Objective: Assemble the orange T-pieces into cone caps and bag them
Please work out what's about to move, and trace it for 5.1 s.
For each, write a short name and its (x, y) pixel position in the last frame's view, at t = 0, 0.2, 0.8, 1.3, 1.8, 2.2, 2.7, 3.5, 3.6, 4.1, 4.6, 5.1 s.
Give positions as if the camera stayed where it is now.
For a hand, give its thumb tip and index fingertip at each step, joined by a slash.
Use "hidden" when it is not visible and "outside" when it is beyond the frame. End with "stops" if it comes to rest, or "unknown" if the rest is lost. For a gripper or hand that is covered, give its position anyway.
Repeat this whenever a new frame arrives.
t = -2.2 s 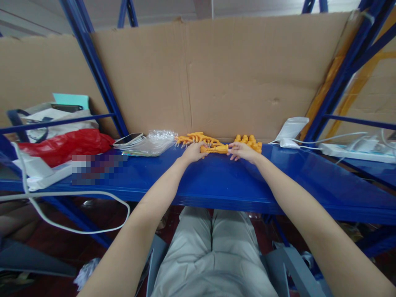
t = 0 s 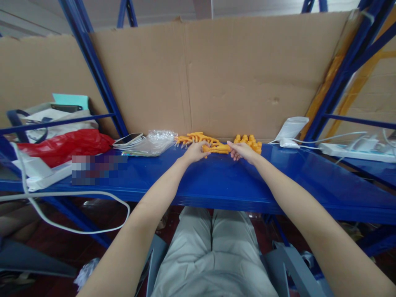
orange cone cap: hidden hidden hidden hidden hidden hidden (238, 154) (235, 156) (235, 155) (231, 146) (227, 157) (226, 157)
left hand: (209, 154)/(209, 147) (209, 154)/(209, 147) (209, 154)/(209, 148) (210, 154)/(210, 146) (210, 155)/(210, 152) (209, 154)/(208, 153) (208, 158)/(210, 151) (211, 159)/(214, 155) (211, 159)/(214, 153) (205, 147)/(210, 143) (212, 144)/(215, 143) (214, 144)/(217, 143)
right hand: (224, 139)/(226, 153) (225, 137)/(225, 153) (229, 139)/(228, 148) (225, 141)/(227, 153) (237, 138)/(235, 144) (241, 147)/(241, 146) (237, 149)/(239, 148) (231, 154)/(237, 151) (232, 152)/(237, 150) (230, 149)/(227, 145) (228, 160)/(223, 155) (227, 159)/(223, 159)

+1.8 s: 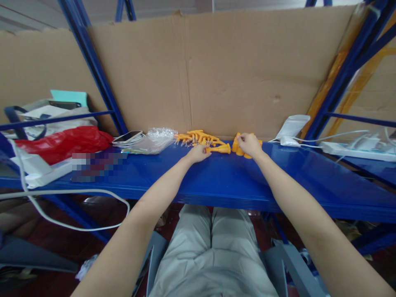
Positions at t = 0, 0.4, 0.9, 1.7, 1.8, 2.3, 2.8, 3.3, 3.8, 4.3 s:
orange cone cap: hidden hidden (238, 152) (235, 154) (235, 153) (231, 144) (227, 155) stops
left hand: (210, 153)/(210, 150) (209, 152)/(208, 152) (208, 156)/(210, 150) (211, 158)/(214, 153) (211, 157)/(214, 151) (206, 145)/(210, 142) (212, 143)/(215, 141) (214, 142)/(217, 141) (205, 128)/(207, 124) (201, 150)/(202, 145)
right hand: (237, 136)/(235, 142) (242, 145)/(241, 144) (238, 147)/(239, 146) (231, 152)/(237, 150) (232, 150)/(237, 148) (230, 148)/(227, 143) (228, 158)/(223, 153) (227, 158)/(223, 157) stops

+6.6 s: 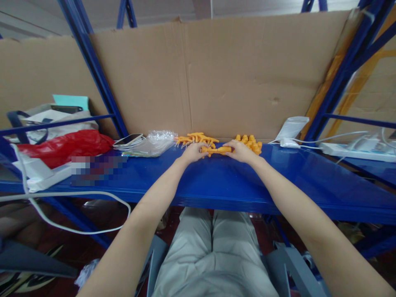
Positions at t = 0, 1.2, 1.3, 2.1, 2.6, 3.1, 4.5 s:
right hand: (225, 152)/(220, 147) (224, 140)/(227, 148) (223, 143)/(226, 146) (223, 143)/(225, 146) (224, 138)/(229, 151) (223, 143)/(226, 153) (221, 144)/(225, 150)

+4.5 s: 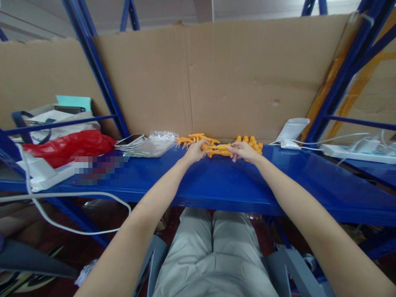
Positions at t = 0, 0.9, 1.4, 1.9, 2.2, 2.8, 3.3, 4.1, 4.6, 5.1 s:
orange cone cap: (224, 147) (224, 147) (223, 146) (224, 146) (224, 146) (224, 147) (225, 148) (226, 154) (223, 155) (222, 155)
right hand: (222, 145)/(226, 150) (224, 143)/(226, 148) (223, 146)/(224, 144) (225, 148)/(224, 142) (225, 146)/(225, 143) (226, 142)/(225, 147) (227, 142)/(227, 148) (225, 150)/(232, 162) (227, 157)/(225, 152) (237, 146)/(233, 145)

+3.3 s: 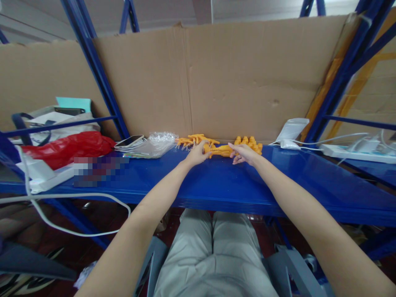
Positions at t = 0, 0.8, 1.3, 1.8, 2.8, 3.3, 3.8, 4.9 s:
left hand: (211, 153)/(210, 144) (212, 157)/(215, 149) (207, 156)/(211, 152) (207, 155)/(211, 151) (207, 154)/(209, 150) (196, 149)/(202, 143) (199, 145)/(202, 144) unknown
right hand: (227, 143)/(226, 149) (225, 151)/(232, 162) (227, 157)/(225, 153) (237, 146)/(232, 146) (228, 162)/(231, 153) unknown

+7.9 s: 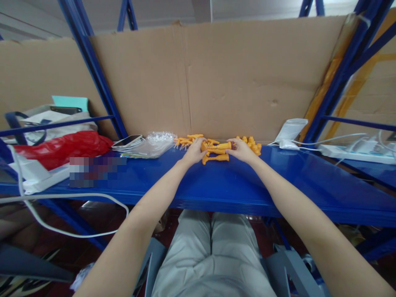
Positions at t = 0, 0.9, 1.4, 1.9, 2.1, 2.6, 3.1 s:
right hand: (224, 149)/(223, 141) (223, 150)/(225, 147) (224, 145)/(231, 154) (227, 138)/(227, 151) (224, 143)/(226, 145) (226, 141)/(227, 150) (227, 138)/(229, 154)

